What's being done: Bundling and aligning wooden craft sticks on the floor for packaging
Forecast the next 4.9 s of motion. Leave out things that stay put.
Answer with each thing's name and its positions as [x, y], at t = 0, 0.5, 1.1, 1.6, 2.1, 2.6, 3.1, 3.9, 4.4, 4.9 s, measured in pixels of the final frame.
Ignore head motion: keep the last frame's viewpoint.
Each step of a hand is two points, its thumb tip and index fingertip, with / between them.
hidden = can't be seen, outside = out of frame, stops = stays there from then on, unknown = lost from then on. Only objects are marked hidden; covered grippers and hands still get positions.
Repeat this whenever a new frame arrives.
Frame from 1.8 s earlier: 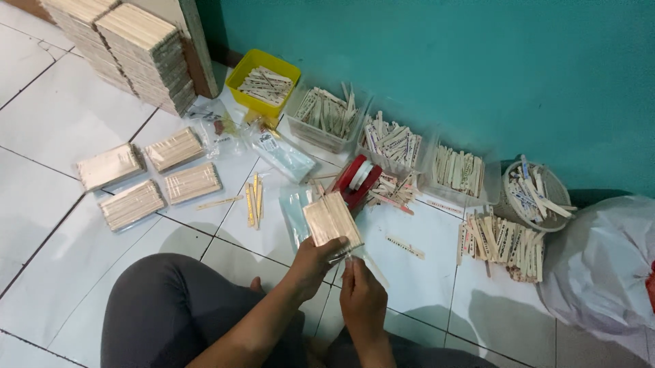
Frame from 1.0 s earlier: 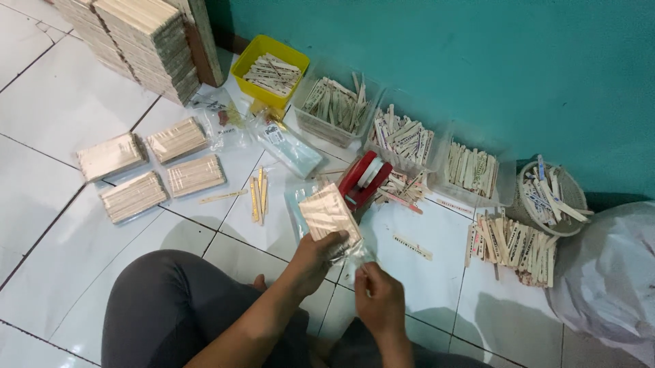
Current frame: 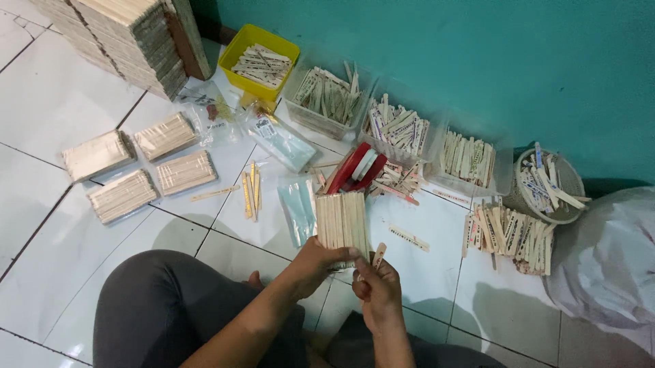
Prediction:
clear plastic pack of wooden craft sticks: [341, 225] [320, 216] [311, 214] [312, 216] [342, 226] [335, 221] [318, 219] [337, 244] [344, 313] [342, 311]
single wooden craft stick: [377, 259] [366, 251] hidden hidden hidden hidden hidden hidden [371, 327] [393, 339]
left hand: [357, 253]/[355, 238] [339, 235]/[331, 231] [332, 230]/[329, 225] [334, 235]/[325, 237] [349, 240]/[337, 249] [348, 233]/[346, 231] [327, 219]/[324, 213] [316, 224]/[323, 226] [343, 313]/[330, 263] [340, 313]/[327, 268]
right hand: [359, 259]/[359, 260] [367, 268]/[356, 270] [336, 270]/[335, 274] [335, 270]/[335, 279] [343, 270]/[345, 276] [347, 268]/[348, 262] [347, 277]/[348, 280] [368, 280]/[365, 280] [385, 330]/[386, 343] [445, 299]/[381, 300]

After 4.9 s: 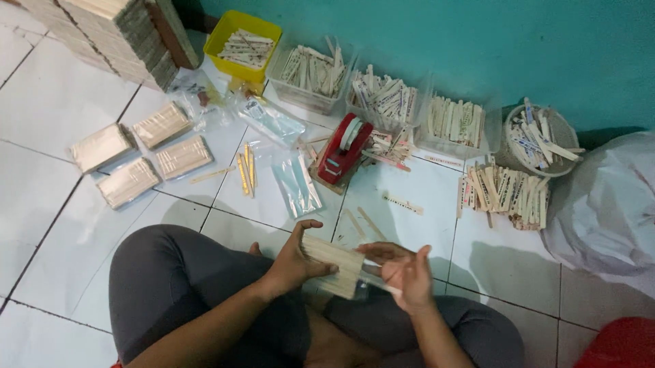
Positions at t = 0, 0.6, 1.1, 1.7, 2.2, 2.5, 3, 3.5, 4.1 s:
clear plastic pack of wooden craft sticks: [336, 268] [341, 278] [345, 276] [345, 259] [343, 256] [340, 246] [338, 259] [336, 261] [345, 266]
left hand: [334, 269]/[320, 230] [342, 283]/[323, 245] [352, 282]/[334, 245] [342, 254]/[334, 243] [340, 247]/[330, 241] [336, 242]/[337, 234] [344, 247]/[329, 254] [342, 231]/[333, 241] [353, 232]/[345, 243]
right hand: [428, 245]/[370, 252] [398, 247]/[370, 265] [374, 250]/[368, 263] [347, 262]/[350, 255] [344, 258]/[348, 256] [342, 255]/[343, 241] [343, 250]/[336, 239] [340, 250]/[336, 243] [349, 253]/[349, 257]

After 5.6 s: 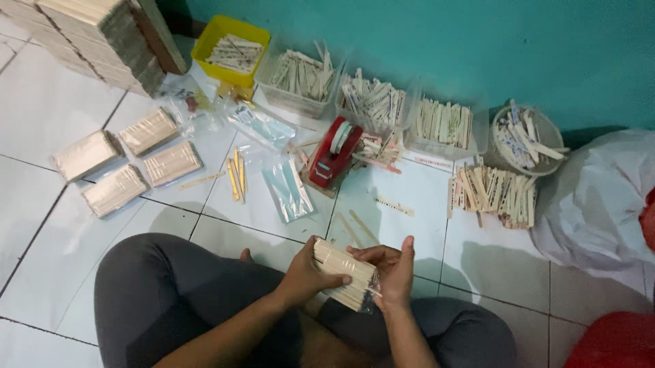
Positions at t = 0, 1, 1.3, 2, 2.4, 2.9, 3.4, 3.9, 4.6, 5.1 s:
clear plastic pack of wooden craft sticks: [344, 275] [350, 265] [340, 250] [321, 246] [322, 227] [335, 207] [338, 211] [344, 216] hidden hidden
left hand: [349, 281]/[324, 254] [346, 257]/[322, 230] [333, 241]/[329, 236] [314, 226]/[300, 231] [323, 214]/[323, 211] [341, 202]/[336, 200] [339, 218]/[338, 204] [346, 219]/[341, 220] [332, 232]/[331, 231] [343, 228]/[335, 230]
right hand: [410, 239]/[364, 261] [399, 224]/[384, 250] [350, 258]/[349, 248] [327, 258]/[327, 247] [325, 241]/[325, 227] [330, 224]/[335, 212] [346, 215]/[345, 222] [362, 227]/[362, 197] [323, 197]/[342, 222] [323, 200]/[342, 220]

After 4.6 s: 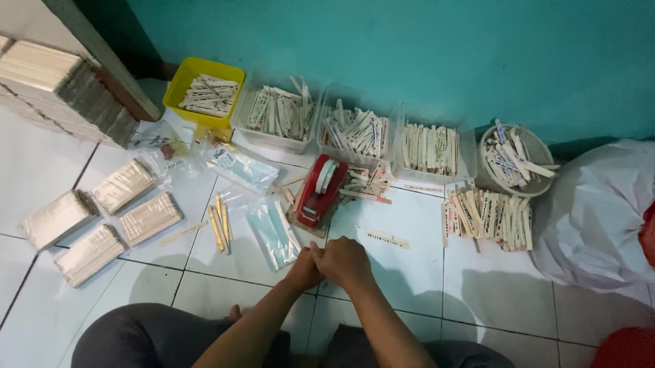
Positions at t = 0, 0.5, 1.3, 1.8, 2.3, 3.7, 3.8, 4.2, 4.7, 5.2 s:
clear plastic pack of wooden craft sticks: hidden hidden [318, 258] [310, 278] [301, 279] [301, 265] [297, 266] [308, 270] [279, 245] [262, 243]
left hand: [326, 267]/[324, 267] [335, 266]/[328, 269] [327, 278]/[323, 270] [320, 270]/[313, 263] [307, 252]/[296, 255] [305, 261]/[302, 252] [302, 261]/[295, 256] [315, 278]/[318, 263] [256, 233]/[236, 225] [234, 223]/[241, 224]
right hand: [311, 243]/[333, 267] [311, 244]/[333, 262] [331, 288]/[327, 281] [307, 306]/[308, 299] [302, 303]/[305, 296] [312, 280]/[323, 251] [310, 279]/[312, 258] [326, 257]/[318, 250] [348, 260]/[351, 258] [390, 208]/[379, 195]

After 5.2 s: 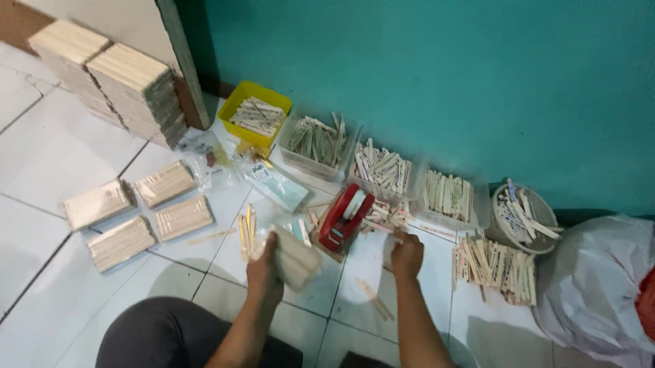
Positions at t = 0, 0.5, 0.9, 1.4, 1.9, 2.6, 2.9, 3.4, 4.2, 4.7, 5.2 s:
clear plastic pack of wooden craft sticks: [292, 258] [310, 274] [336, 284] [342, 297] [346, 302] [364, 299] [363, 298] [359, 292] [345, 314] [353, 305] [348, 307]
single wooden craft stick: hidden [400, 236] [375, 263] [343, 278] [347, 280] [353, 287] [348, 287] [353, 283] hidden hidden hidden
left hand: [272, 234]/[272, 237] [310, 242]/[301, 256] [349, 285]/[340, 281] [351, 294]/[348, 292] [356, 299]/[352, 301] [359, 300]/[361, 301] [358, 301]/[356, 306] [366, 304]/[361, 288] [353, 290]/[349, 289] [341, 298]/[341, 291] [338, 298]/[343, 297]
right hand: [403, 246]/[395, 232] [411, 248]/[410, 251] [381, 280]/[376, 280] [353, 285]/[353, 303] [356, 290]/[358, 307] [363, 295]/[363, 288] [361, 295]/[363, 287] [363, 293]/[372, 277] [358, 295]/[362, 282] [370, 299]/[373, 286] [364, 302]/[365, 299]

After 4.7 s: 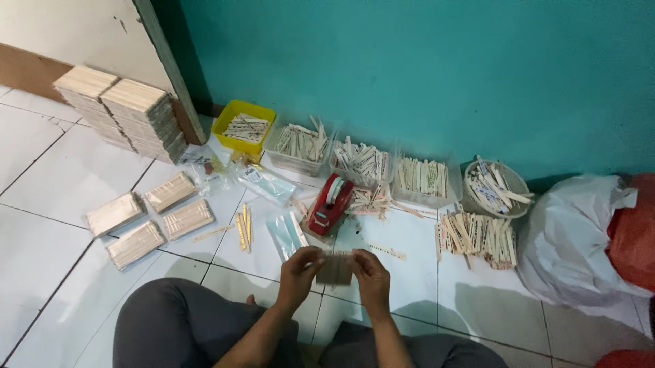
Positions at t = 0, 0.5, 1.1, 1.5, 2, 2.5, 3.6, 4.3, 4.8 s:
clear plastic pack of wooden craft sticks: [335, 268] [333, 272] [338, 277] [339, 281] [340, 282] [340, 282] [263, 218] [271, 216] [289, 216]
left hand: [323, 261]/[322, 255] [323, 265]/[326, 263] [327, 271]/[327, 267] [330, 274]/[334, 273] [331, 277]/[337, 272] [330, 280]/[335, 279] [251, 195]/[252, 205] [261, 198]/[261, 203] [283, 214]/[283, 215]
right hand: [350, 262]/[353, 252] [348, 268]/[348, 265] [349, 268]/[351, 263] [350, 272]/[351, 268] [353, 276]/[350, 272] [347, 276]/[346, 269] [327, 208]/[326, 213] [323, 225]/[324, 229] [289, 211]/[313, 192]

